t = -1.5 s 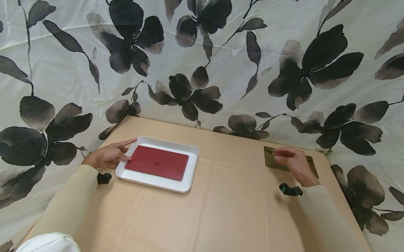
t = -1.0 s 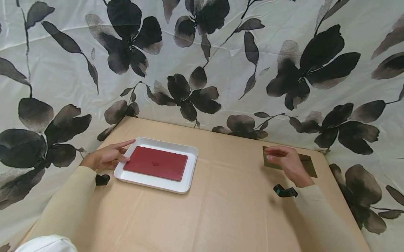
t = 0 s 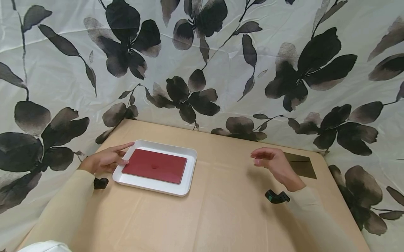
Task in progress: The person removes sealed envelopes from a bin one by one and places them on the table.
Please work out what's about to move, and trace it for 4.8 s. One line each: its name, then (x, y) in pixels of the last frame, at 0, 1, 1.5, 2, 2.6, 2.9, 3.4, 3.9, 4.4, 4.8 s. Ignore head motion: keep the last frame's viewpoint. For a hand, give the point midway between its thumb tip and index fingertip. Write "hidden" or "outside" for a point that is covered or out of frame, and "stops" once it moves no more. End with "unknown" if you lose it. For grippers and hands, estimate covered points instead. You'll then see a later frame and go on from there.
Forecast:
right hand: (252, 158) (234, 163) (224, 167) (218, 169) (209, 174) (204, 176) (195, 177) (186, 175) (178, 167) (175, 164)

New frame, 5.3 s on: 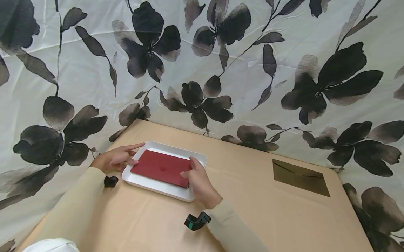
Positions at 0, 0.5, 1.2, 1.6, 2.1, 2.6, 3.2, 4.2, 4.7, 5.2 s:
red envelope: (162, 168) (163, 164) (168, 162) (176, 160) (188, 159) (198, 158) (209, 159) (224, 158) (230, 159) (234, 158)
right hand: (184, 165) (183, 164) (193, 164) (202, 161) (214, 159) (223, 158) (234, 158) (248, 158) (252, 159) (257, 159)

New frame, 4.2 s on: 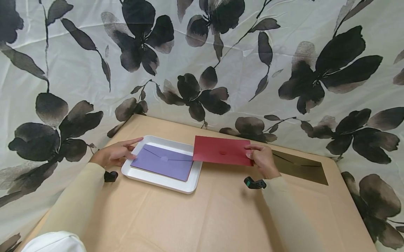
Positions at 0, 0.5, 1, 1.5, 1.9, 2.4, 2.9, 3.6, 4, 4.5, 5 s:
red envelope: (222, 150) (228, 151) (232, 151) (237, 151) (240, 149) (244, 149) stops
right hand: (246, 150) (250, 151) (255, 151) (259, 151) (262, 151) (265, 151) (264, 151) stops

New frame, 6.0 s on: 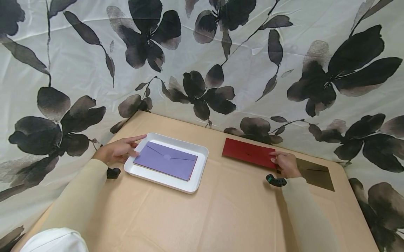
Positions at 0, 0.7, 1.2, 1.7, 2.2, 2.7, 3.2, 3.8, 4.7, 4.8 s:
right hand: (270, 157) (272, 155) (272, 156) (272, 156) (271, 156) (271, 157) (271, 157) (271, 155) (245, 153) (241, 153)

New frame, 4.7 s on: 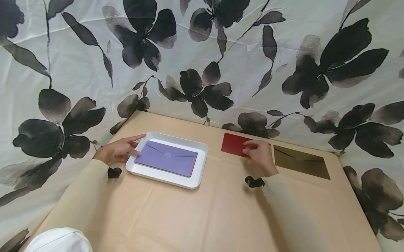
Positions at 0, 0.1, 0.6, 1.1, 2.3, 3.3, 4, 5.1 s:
lavender envelope: (166, 158) (166, 158) (166, 158) (166, 158) (165, 158) (165, 155) (176, 152) (204, 158)
right hand: (243, 148) (240, 148) (220, 154) (203, 159) (188, 154) (187, 156) (202, 157) (230, 162)

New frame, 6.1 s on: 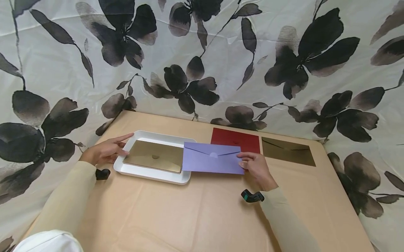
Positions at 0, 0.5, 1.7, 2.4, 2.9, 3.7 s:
lavender envelope: (213, 158) (224, 161) (250, 168) (258, 170) (264, 171) (274, 172)
right hand: (238, 160) (248, 163) (275, 172) (283, 174) (289, 175) (299, 177)

